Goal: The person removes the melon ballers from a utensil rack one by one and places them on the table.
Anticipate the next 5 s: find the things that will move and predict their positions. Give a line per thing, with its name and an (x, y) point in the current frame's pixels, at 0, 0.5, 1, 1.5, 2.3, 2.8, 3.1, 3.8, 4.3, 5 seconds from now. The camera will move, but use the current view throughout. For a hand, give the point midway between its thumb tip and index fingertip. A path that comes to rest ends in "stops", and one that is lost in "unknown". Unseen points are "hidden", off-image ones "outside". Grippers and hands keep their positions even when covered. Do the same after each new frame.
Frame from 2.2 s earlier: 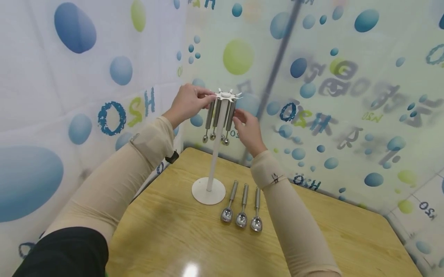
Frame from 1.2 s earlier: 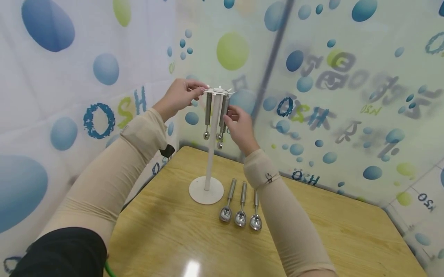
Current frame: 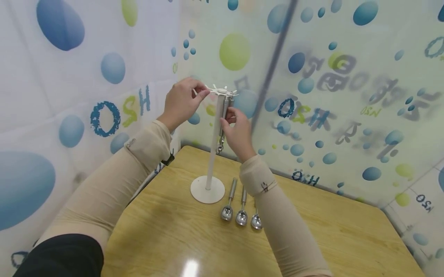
steel melon baller: (223, 125) (221, 125) (221, 124) (222, 125) (233, 136) (250, 140) (259, 147) (270, 156) (276, 162) (277, 166)
left hand: (205, 92) (204, 89) (208, 90) (207, 90) (206, 89) (207, 88) (208, 87) (208, 79) (219, 91) (221, 94)
right hand: (220, 114) (217, 114) (217, 113) (218, 113) (229, 122) (247, 128) (257, 133) (269, 143) (274, 148) (276, 152)

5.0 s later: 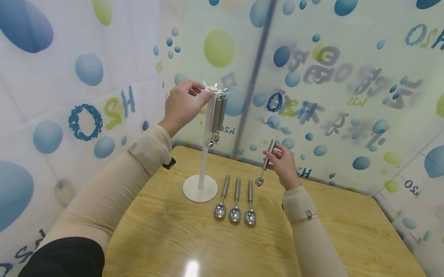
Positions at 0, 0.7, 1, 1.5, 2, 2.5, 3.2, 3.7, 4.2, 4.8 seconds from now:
steel melon baller: (267, 161) (267, 165) (269, 168) (271, 177) (269, 182) (268, 188) (264, 197) (262, 201) (260, 203) (259, 210)
left hand: (205, 92) (200, 89) (199, 89) (196, 83) (193, 84) (194, 86) stops
right hand: (265, 147) (266, 153) (267, 156) (268, 163) (267, 168) (265, 174) (262, 182) (260, 188) (258, 193) (261, 180)

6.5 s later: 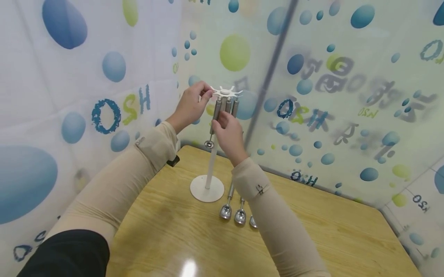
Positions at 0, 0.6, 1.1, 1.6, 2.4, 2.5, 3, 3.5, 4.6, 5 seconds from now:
steel melon baller: (214, 123) (215, 124) (213, 125) (212, 125) (222, 131) (223, 132) (227, 137) (233, 141) (249, 153) (258, 157)
right hand: (212, 115) (210, 112) (208, 113) (207, 114) (217, 119) (218, 120) (223, 124) (229, 129) (246, 142) (255, 146)

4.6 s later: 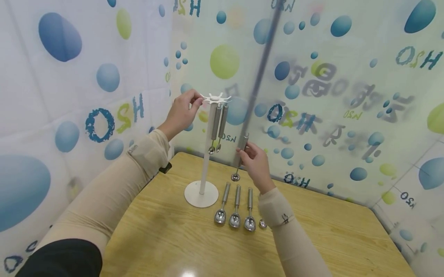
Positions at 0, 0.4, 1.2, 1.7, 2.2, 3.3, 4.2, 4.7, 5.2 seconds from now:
steel melon baller: (241, 156) (250, 160) (256, 168) (264, 173) (268, 176) (278, 187) (277, 198) (276, 205) (275, 208)
right hand: (237, 145) (246, 150) (254, 158) (259, 163) (264, 165) (277, 177) (275, 188) (272, 194) (271, 199)

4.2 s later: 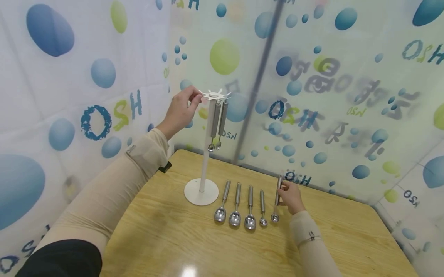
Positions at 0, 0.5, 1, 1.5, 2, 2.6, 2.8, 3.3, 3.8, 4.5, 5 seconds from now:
steel melon baller: (277, 199) (276, 205) (275, 208) (274, 210) (274, 210) (273, 216) (273, 216) (273, 216) hidden hidden hidden
right hand: (275, 186) (273, 192) (272, 197) (271, 204) (272, 203) (262, 176) (254, 163) (234, 136) (221, 118) (222, 114) (226, 114)

